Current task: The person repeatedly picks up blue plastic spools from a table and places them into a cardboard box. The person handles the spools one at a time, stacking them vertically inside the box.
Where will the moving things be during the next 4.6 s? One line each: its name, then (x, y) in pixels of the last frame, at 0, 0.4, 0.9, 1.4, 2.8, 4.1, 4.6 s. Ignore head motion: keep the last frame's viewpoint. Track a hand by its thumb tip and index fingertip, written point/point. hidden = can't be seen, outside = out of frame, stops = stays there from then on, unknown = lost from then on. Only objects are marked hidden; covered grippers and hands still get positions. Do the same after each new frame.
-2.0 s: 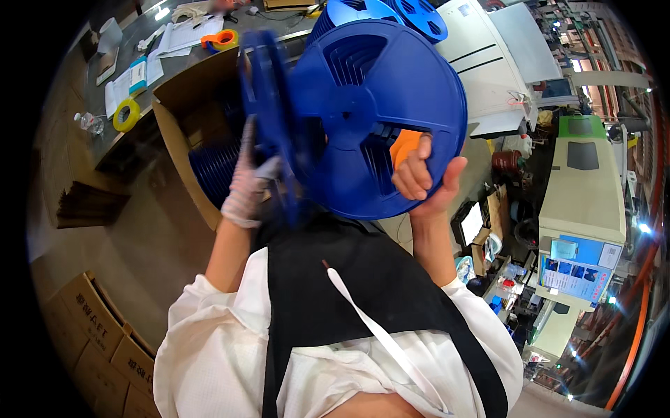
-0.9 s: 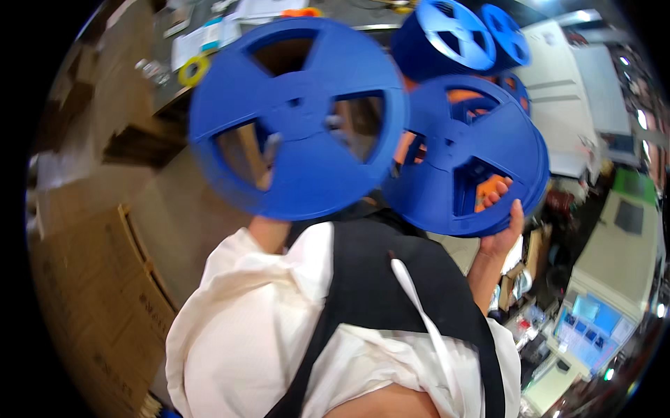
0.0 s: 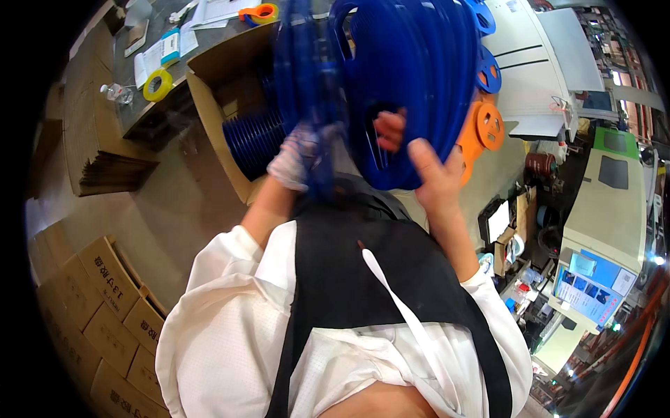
small bunch of blue spools: (306, 94) (280, 103) (250, 107) (225, 112) (264, 76) stops
stack of blue spools: (408, 89) (410, 76) (435, 162) (394, 127) (384, 96) (420, 115) (418, 80)
small bunch of blue spools: hidden hidden hidden hidden hidden (256, 113) (194, 106)
left hand: (341, 117)/(340, 95) (310, 124)/(332, 105) (232, 126)/(280, 99) (220, 121)/(246, 113) (241, 135)/(247, 139) (228, 134)/(287, 102) (170, 155)/(217, 95)
right hand: (420, 141)/(410, 110) (423, 141)/(416, 107) (483, 140)/(465, 134) (439, 124)/(419, 123) (485, 131)/(457, 116) (493, 128)/(460, 111) (521, 141)/(493, 109)

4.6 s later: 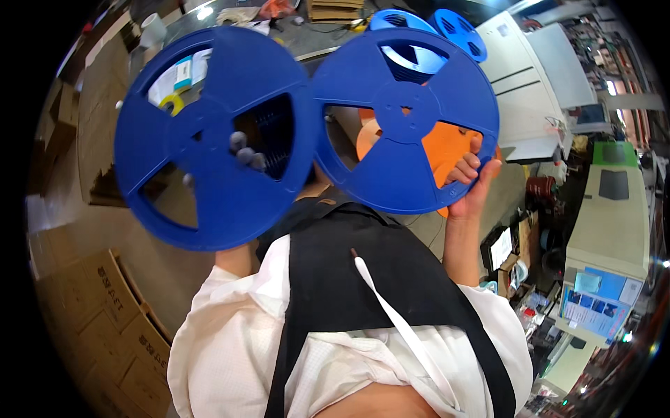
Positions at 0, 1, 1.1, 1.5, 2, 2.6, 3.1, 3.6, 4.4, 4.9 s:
small bunch of blue spools: (213, 138) (269, 118) (263, 121) (251, 127) (248, 144) (255, 137) (258, 119) stops
tall stack of blue spools: (406, 29) (406, 29) (406, 29) (406, 29) (406, 29) (406, 29) (387, 17) (398, 32) (310, 33) (233, 89)
left hand: (192, 178)/(233, 131) (246, 130)/(289, 107) (233, 132)/(276, 108) (229, 131)/(262, 115) (245, 138)/(256, 139) (246, 154)/(252, 160) (277, 218)/(277, 217) (283, 220)/(282, 220) (259, 196)/(257, 191) (199, 171)/(196, 162)
right hand: (502, 165)/(475, 139) (396, 106)/(380, 94) (417, 115)/(401, 107) (374, 114)/(361, 115) (358, 143)/(350, 149) (374, 135)/(368, 139) (392, 76)/(401, 62) (382, 86)/(385, 78) (410, 68)/(402, 70) (417, 109)/(399, 115)

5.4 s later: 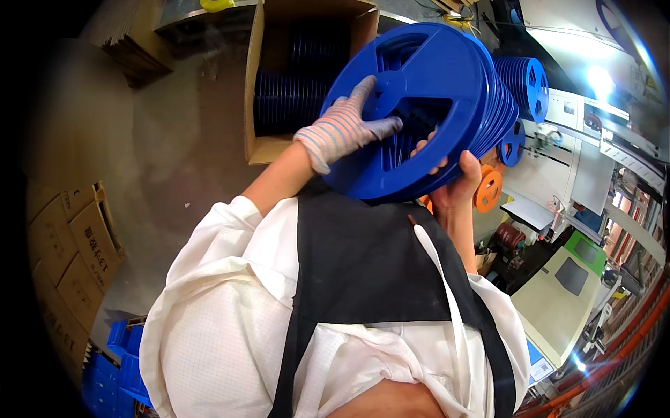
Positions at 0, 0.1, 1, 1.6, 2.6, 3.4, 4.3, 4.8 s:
tall stack of blue spools: (417, 113) (421, 109) (414, 123) (410, 113) (406, 122) (423, 116) (398, 120) (411, 126)
small bunch of blue spools: hidden hidden (260, 75) (245, 74) (271, 87) (285, 50) (340, 102) (268, 93)
left hand: (387, 120)/(364, 78) (384, 113)/(361, 75) (252, 92)/(285, 63) (272, 83)/(269, 60) (241, 106)/(295, 88) (218, 105)/(244, 81) (363, 118)/(367, 96) (258, 118)/(297, 87)
right hand: (467, 153)/(441, 129) (457, 148)/(434, 123) (483, 166)/(467, 148) (488, 167)/(474, 149) (452, 139)/(436, 131) (499, 188)/(482, 173) (387, 143)/(378, 123) (454, 138)/(436, 129)

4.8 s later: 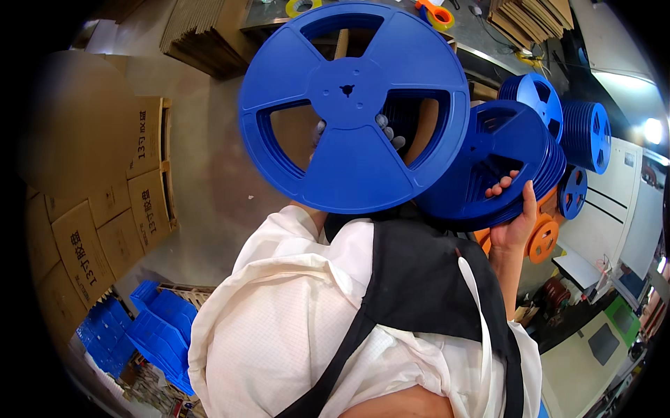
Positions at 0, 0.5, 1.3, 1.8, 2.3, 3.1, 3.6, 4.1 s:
tall stack of blue spools: (488, 165) (472, 167) (468, 188) (474, 180) (497, 140) (495, 137) (513, 154) (514, 156)
small bunch of blue spools: (352, 104) (354, 91) (363, 81) (381, 72) (381, 72) (381, 72) (381, 72) hidden
left hand: (339, 129)/(381, 104) (354, 102)/(378, 93) (365, 83)/(358, 85) (325, 120)/(326, 131) (340, 120)/(341, 118) (518, 158)/(524, 122) (472, 141)/(458, 108) (378, 81)/(436, 85)
right hand: (530, 183)/(513, 172) (516, 189)/(501, 181) (492, 217)/(480, 211) (506, 210)/(490, 204) (569, 216)/(547, 203) (573, 207)/(548, 196) (576, 196)/(547, 177) (557, 180)/(535, 172)

